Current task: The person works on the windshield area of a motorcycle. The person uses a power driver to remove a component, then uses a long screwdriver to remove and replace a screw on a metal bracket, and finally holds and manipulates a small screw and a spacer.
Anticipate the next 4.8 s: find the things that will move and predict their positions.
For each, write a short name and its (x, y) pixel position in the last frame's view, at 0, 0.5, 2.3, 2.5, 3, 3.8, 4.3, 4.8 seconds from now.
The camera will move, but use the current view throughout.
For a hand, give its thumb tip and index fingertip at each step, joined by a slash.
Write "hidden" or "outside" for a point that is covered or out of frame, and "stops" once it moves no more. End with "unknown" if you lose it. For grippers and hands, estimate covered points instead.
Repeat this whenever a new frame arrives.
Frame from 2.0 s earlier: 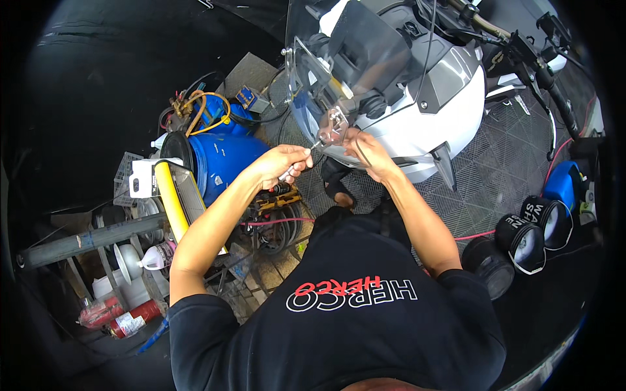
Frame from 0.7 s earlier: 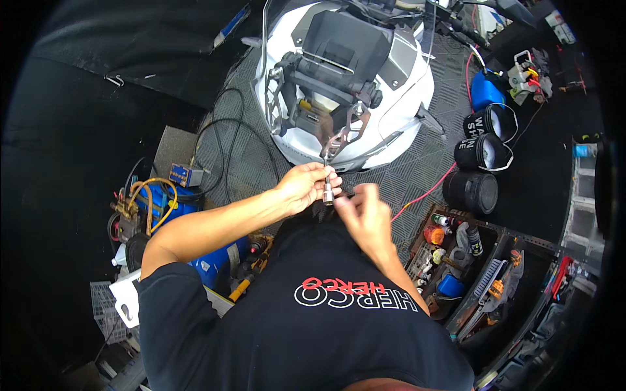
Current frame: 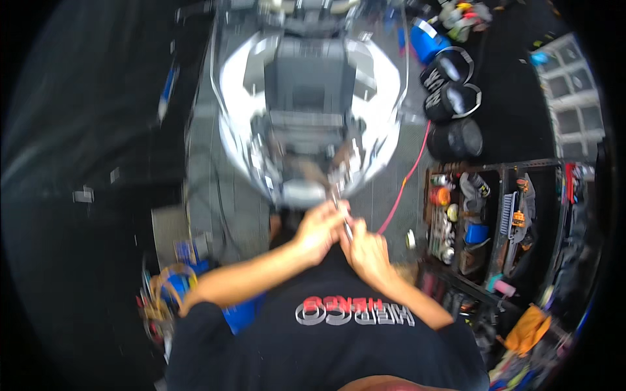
left hand: (343, 212)/(347, 207) (345, 209)/(355, 206) (352, 219)/(359, 224) (352, 218)/(359, 223) (350, 217)/(356, 223) (350, 217)/(357, 219) stops
right hand: (342, 236)/(357, 229) (354, 223)/(349, 230) (360, 233)/(349, 238) (360, 230)/(344, 240) (349, 234)/(354, 240) (359, 234)/(355, 234) (348, 228)/(352, 228) (350, 223)/(340, 232)

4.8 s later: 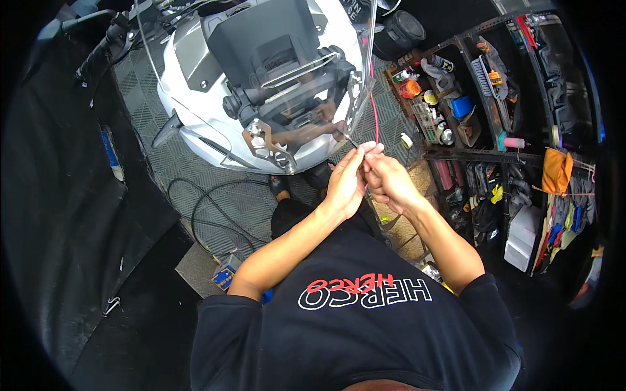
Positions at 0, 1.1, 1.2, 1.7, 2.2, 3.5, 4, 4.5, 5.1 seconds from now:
long silver screwdriver bit with socket end: (363, 153) (356, 181) (359, 182) (357, 201) (352, 191) (364, 182) (359, 193) (321, 192) (307, 190)
left hand: (357, 150)/(371, 145) (354, 171)/(364, 175) (357, 173)/(367, 178) (357, 193)/(363, 199) (353, 193)/(338, 162) (369, 188)/(361, 180) (359, 198)/(361, 191) (307, 183)/(317, 180) (293, 174)/(305, 168)
right hand: (372, 153)/(368, 166) (320, 79)/(323, 124) (320, 79)/(323, 125) (320, 77)/(317, 125) (333, 72)/(316, 119) (339, 61)/(331, 104) (381, 62)/(353, 84) (341, 200)/(344, 185) (306, 205)/(313, 188)

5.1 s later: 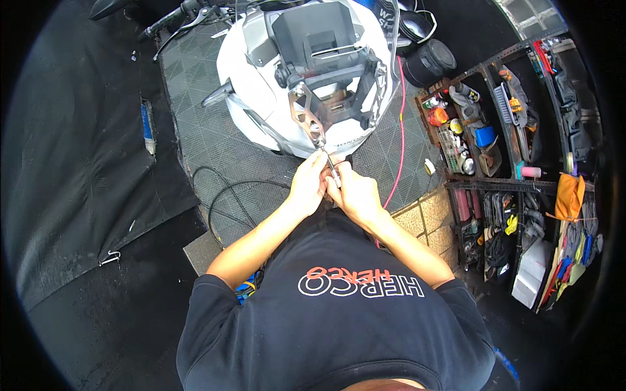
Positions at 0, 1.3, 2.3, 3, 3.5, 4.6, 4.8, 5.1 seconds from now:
left hand: (321, 153)/(333, 151) (330, 162)/(341, 163) (327, 156)/(338, 161) (327, 153)/(339, 160) (329, 157)/(338, 165) (283, 100)/(310, 130) (295, 99)/(319, 138) (299, 99)/(323, 139)
right hand: (329, 181)/(338, 166) (348, 176)/(337, 181) (327, 177)/(337, 176) (331, 189)/(334, 188) (332, 183)/(331, 189) (333, 172)/(335, 183) (328, 175)/(338, 184) (335, 170)/(333, 182)

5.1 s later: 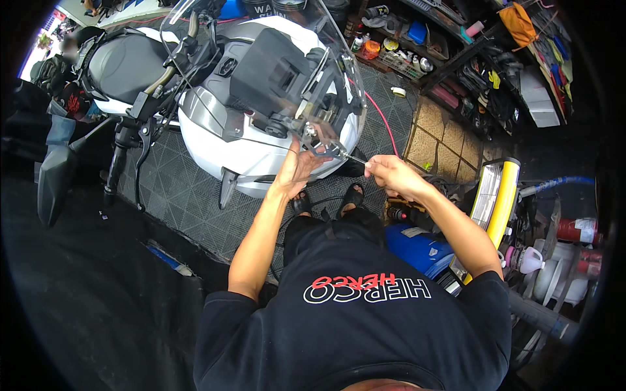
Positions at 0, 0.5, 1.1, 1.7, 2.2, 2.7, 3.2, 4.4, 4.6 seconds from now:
left hand: (290, 135)/(331, 149) (298, 136)/(323, 137) (304, 135)/(324, 134) (261, 196)/(278, 188) (355, 157)/(365, 157) (354, 158)/(366, 156) (359, 157)/(369, 153) (352, 177)/(355, 176) (326, 187)/(312, 184)
right hand: (368, 164)/(374, 174) (367, 164)/(369, 177) (367, 160)/(371, 171) (364, 162)/(369, 170) (377, 161)/(380, 165) (375, 179)/(381, 170) (379, 181)/(382, 177) (377, 183)/(377, 174) (373, 178)/(374, 169)

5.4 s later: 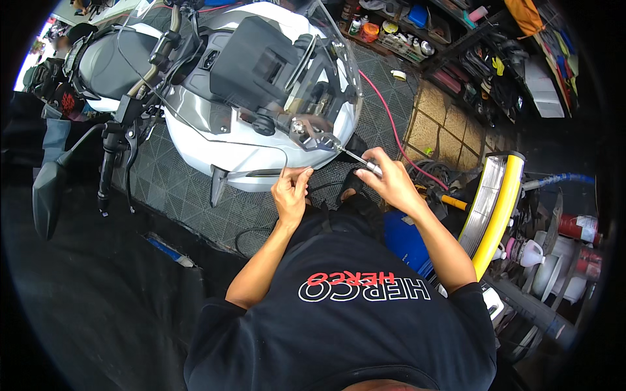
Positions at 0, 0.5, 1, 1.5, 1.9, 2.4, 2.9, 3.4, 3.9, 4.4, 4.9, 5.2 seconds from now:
left hand: (308, 171)/(305, 172) (353, 158)/(365, 151) (358, 154)/(366, 152) (360, 152)/(367, 150) (355, 153)/(363, 150) (355, 150)/(365, 148) (354, 152)/(365, 148) (349, 153)/(357, 146) (338, 149)/(345, 146) (336, 151)/(347, 146) (337, 149)/(348, 146) (338, 149)/(351, 143)
right hand: (362, 165)/(367, 159) (376, 149)/(369, 164) (377, 163)/(376, 164) (381, 161)/(375, 173) (369, 165)/(370, 167) (372, 167)/(372, 157) (375, 172)/(380, 167) (374, 168)/(375, 170) (372, 169)/(375, 161) (365, 171)/(368, 165) (364, 173)/(369, 165) (371, 156)/(368, 170)

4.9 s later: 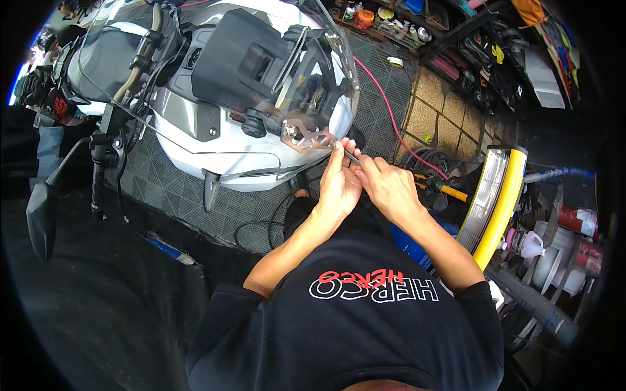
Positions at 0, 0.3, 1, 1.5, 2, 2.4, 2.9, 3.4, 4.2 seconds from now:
long silver screwdriver bit with socket end: (356, 160) (363, 160) (357, 157) (358, 154) (360, 153) (361, 155) (355, 152) (356, 152) (350, 148)
left hand: (334, 145)/(345, 141) (335, 145)/(348, 138) (345, 148)/(355, 140) (347, 148)/(356, 142) (349, 147)/(360, 139) (299, 190)/(294, 180) (280, 139)/(313, 137) (305, 151)/(311, 150) (299, 139)/(320, 132)
right hand: (362, 171)/(367, 162) (369, 152)/(366, 167) (362, 168)/(370, 159) (361, 169)/(368, 157) (362, 162)/(369, 161) (364, 149)/(372, 164) (356, 159)/(369, 159) (360, 148)/(369, 164) (351, 151)/(357, 163)

